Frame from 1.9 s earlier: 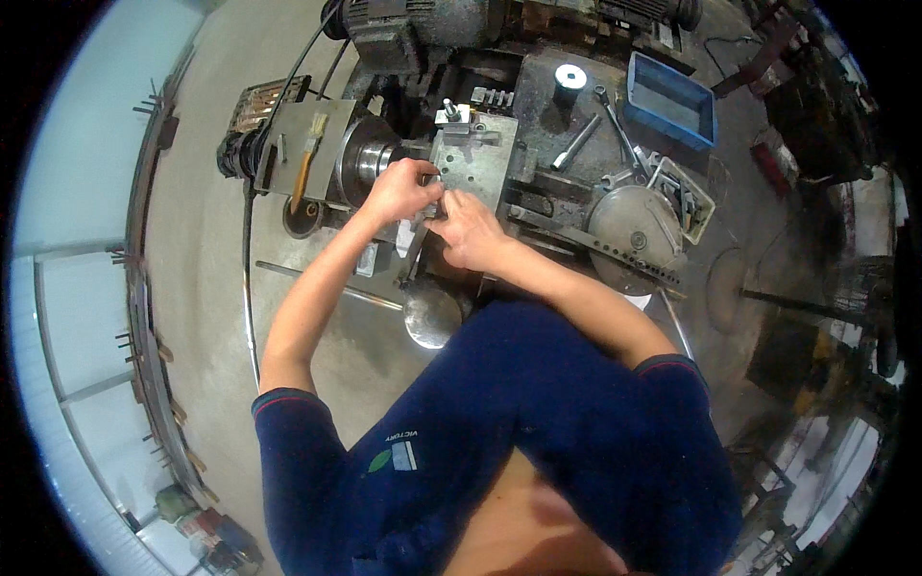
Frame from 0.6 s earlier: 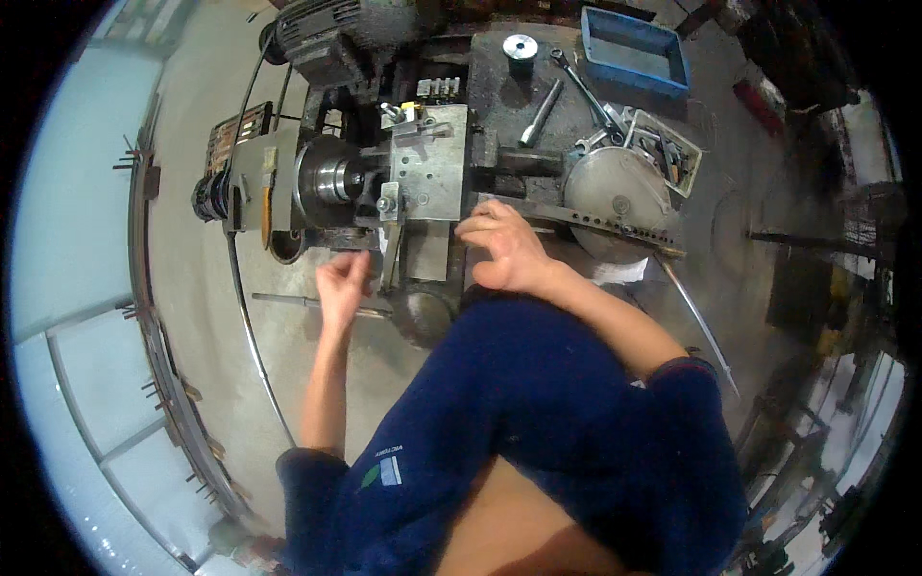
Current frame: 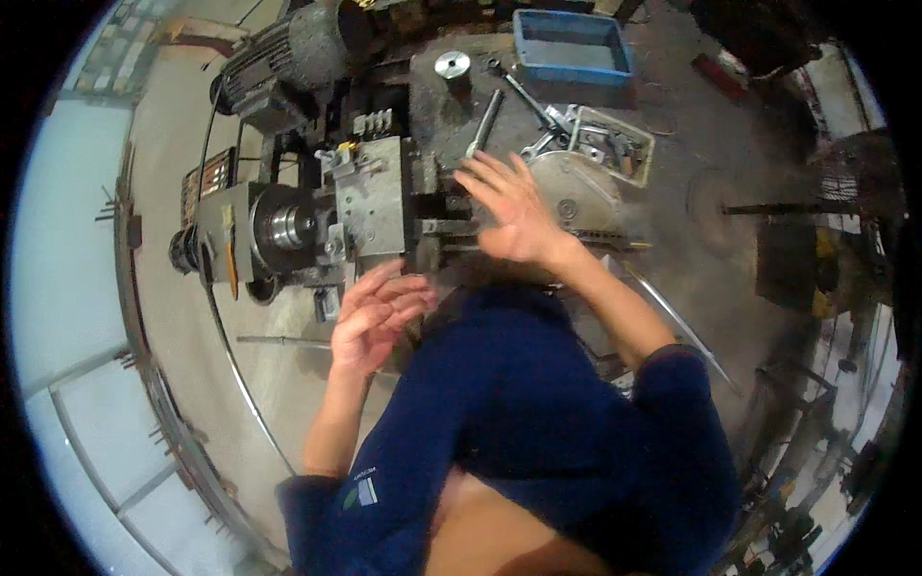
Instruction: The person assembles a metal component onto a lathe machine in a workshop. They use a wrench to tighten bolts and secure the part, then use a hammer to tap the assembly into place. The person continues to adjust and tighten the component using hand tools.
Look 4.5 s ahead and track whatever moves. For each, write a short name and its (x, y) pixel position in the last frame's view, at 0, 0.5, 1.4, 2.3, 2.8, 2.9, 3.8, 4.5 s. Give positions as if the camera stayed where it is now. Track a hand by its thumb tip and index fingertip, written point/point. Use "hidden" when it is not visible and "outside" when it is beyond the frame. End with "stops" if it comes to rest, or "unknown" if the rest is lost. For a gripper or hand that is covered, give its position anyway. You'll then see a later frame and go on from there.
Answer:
small thin metal shim: (411, 300) (399, 296) (412, 269) (401, 302) (317, 287) (318, 279) hidden hidden
left hand: (385, 303)/(406, 256) (324, 275)/(385, 249) (382, 271)/(423, 247) (354, 288)/(386, 256) (322, 293)/(315, 265) (316, 288)/(311, 264) (352, 276)/(329, 255) (235, 283)/(258, 285)
right hand: (474, 245)/(442, 188) (487, 238)/(468, 178) (458, 319)/(422, 278) (453, 347)/(432, 310) (482, 339)/(463, 307) (480, 339)/(462, 308) (482, 331)/(464, 299) (455, 323)/(433, 299)

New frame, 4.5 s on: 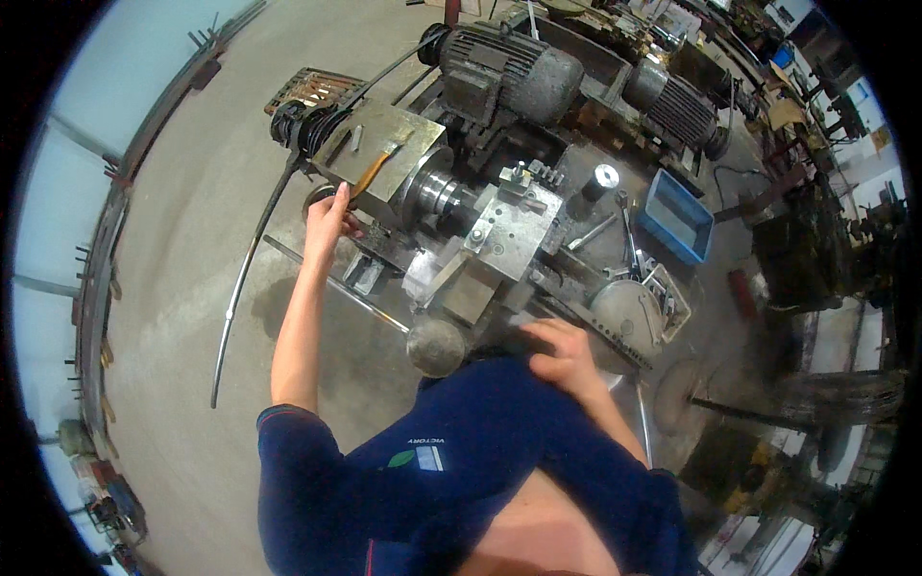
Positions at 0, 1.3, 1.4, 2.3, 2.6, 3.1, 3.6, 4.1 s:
paintbrush with orange handle: (377, 164) (559, 253) (550, 248) (507, 212) (512, 229) (510, 207) (514, 233) (531, 233)
left hand: (343, 186)/(353, 207) (455, 263)/(434, 244) (468, 260)/(442, 240) (470, 256)/(455, 256) (471, 256)/(455, 255) (467, 255)/(449, 252) stops
right hand: (538, 357)/(530, 329) (576, 262)/(576, 267) (569, 246)/(574, 252) (510, 223)/(514, 227) (514, 233)/(518, 237) (516, 225)/(516, 230) (518, 240)/(521, 244) (527, 256)/(536, 261)

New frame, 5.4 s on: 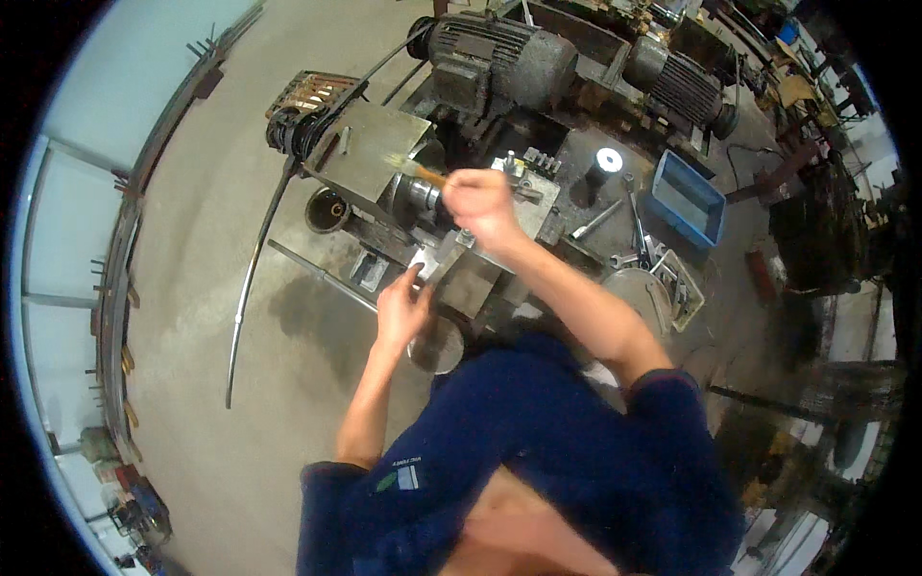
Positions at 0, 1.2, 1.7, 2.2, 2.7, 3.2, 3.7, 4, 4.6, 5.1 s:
paintbrush with orange handle: (422, 171) (378, 164) stops
long dark flat file: hidden hidden hidden hidden (631, 222) (633, 215) (663, 214) (582, 316) (565, 304) (570, 282)
black ratchet wrench: (637, 219) (637, 219) (637, 207) (626, 207) (619, 211) stops
small thin metal shim: hidden (553, 294) (565, 307) (550, 313) (528, 327) (508, 339) (514, 319) hidden hidden hidden
left hand: (426, 289)/(417, 267) (543, 288)/(551, 270) (559, 314)/(561, 290) (550, 316)/(550, 301) (531, 333)/(529, 328) (511, 340)/(506, 331) (519, 324)/(516, 311) (556, 319)/(560, 309) (566, 298)/(568, 309) (572, 278)/(572, 287)
right hand: (448, 198)/(449, 207) (695, 305)/(697, 293) (635, 248)/(630, 240) (614, 234)/(617, 234) (613, 223)/(617, 219) (623, 212)/(627, 216) (676, 245)/(664, 244) (603, 339)/(592, 325) (653, 313)/(642, 299) (627, 282)/(629, 279)

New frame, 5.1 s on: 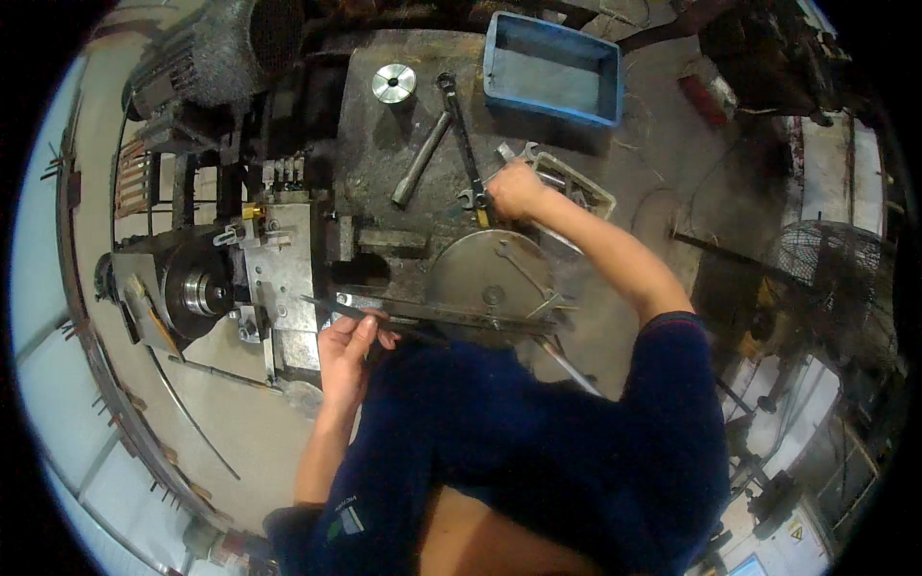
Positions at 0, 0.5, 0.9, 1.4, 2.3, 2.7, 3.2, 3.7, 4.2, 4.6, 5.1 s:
long dark flat file: (375, 318) (369, 316) (364, 317) (356, 324) (335, 360) (322, 377) (319, 382) (318, 378) (315, 376) (316, 371) (330, 342)
short flat steel bar: hidden hidden hidden (490, 162) (362, 267) (284, 283) (283, 284) (293, 289) (292, 286) (282, 298) (279, 297)
left hand: (371, 318)/(384, 318) (368, 313)/(379, 316) (360, 321)/(371, 323) (351, 324)/(363, 329) (317, 353)/(333, 354) (302, 369)/(319, 372) (299, 372)/(314, 378) (298, 367)/(314, 372) (297, 366)/(312, 373) (300, 362)/(316, 364) (314, 331)/(334, 344)
right hand: (504, 208)/(506, 201) (487, 209)/(493, 201) (489, 201)/(492, 197) (490, 151)/(487, 158) (392, 272)/(382, 262) (326, 306)/(304, 288) (326, 305)/(302, 286) (332, 316)/(306, 299) (323, 305)/(299, 283) (322, 320)/(297, 302) (384, 381)/(364, 358)

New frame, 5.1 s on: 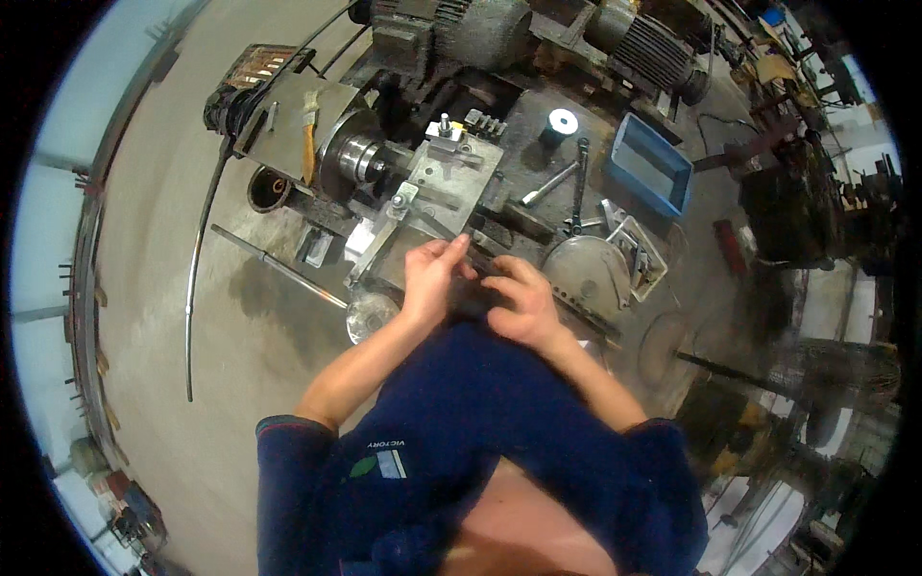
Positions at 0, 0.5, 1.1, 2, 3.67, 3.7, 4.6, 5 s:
long dark flat file: (470, 253) (480, 240) (469, 206) (459, 206) (578, 285) (580, 288) stops
left hand: (463, 236)/(466, 260) (474, 221)/(473, 241) (388, 212)/(372, 203) (402, 204)/(381, 204) (399, 202)/(374, 201) (399, 202)/(374, 202) (380, 222)/(368, 227) (385, 222)/(374, 228)
right hand: (498, 310)/(492, 280) (503, 285)/(497, 254) (497, 251)/(494, 225) (479, 248)/(475, 221) (585, 321)/(592, 299) (586, 321)/(594, 298) (626, 277)/(625, 274) (647, 272)/(638, 273)

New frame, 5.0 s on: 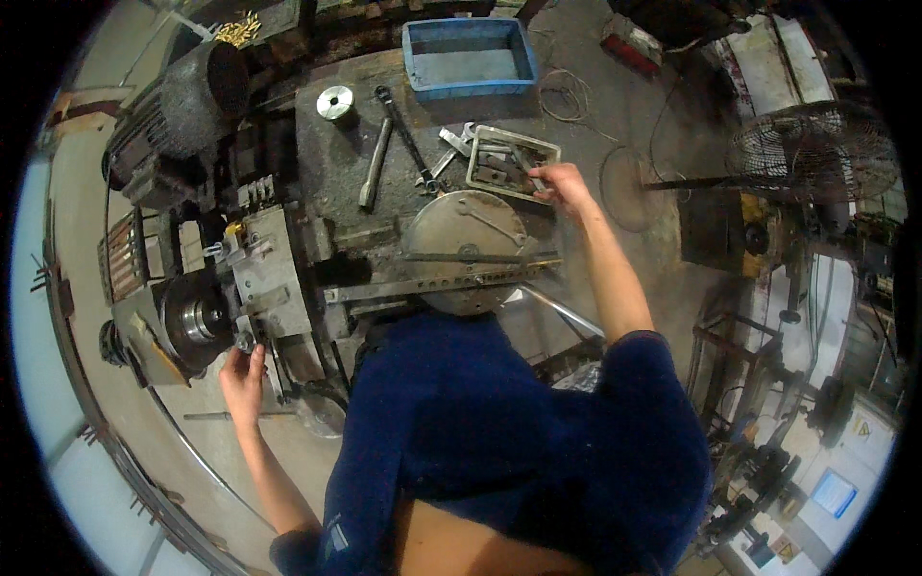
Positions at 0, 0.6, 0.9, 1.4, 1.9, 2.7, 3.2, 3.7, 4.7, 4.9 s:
grey flat steel strip: (529, 168) (512, 177) (341, 265) (316, 274) (309, 279) (294, 299) (291, 305) (294, 301) (287, 305) (269, 313)
left hand: (259, 345)/(258, 353) (258, 325)/(227, 315) (281, 299)/(242, 291) (292, 288)/(248, 280) (289, 292)/(245, 276) (296, 297)/(260, 279) (297, 304)/(263, 284) (294, 301)/(262, 286) (288, 303)/(253, 284) (252, 319)/(217, 304)
right hand: (540, 169)/(533, 174) (549, 177)/(527, 166) (396, 261)/(374, 260) (372, 262)/(350, 260) (362, 271)/(342, 268) (343, 319)/(324, 293) (335, 328)/(319, 303) (336, 323)/(330, 305) (483, 284)/(478, 261) (486, 275)/(481, 260)

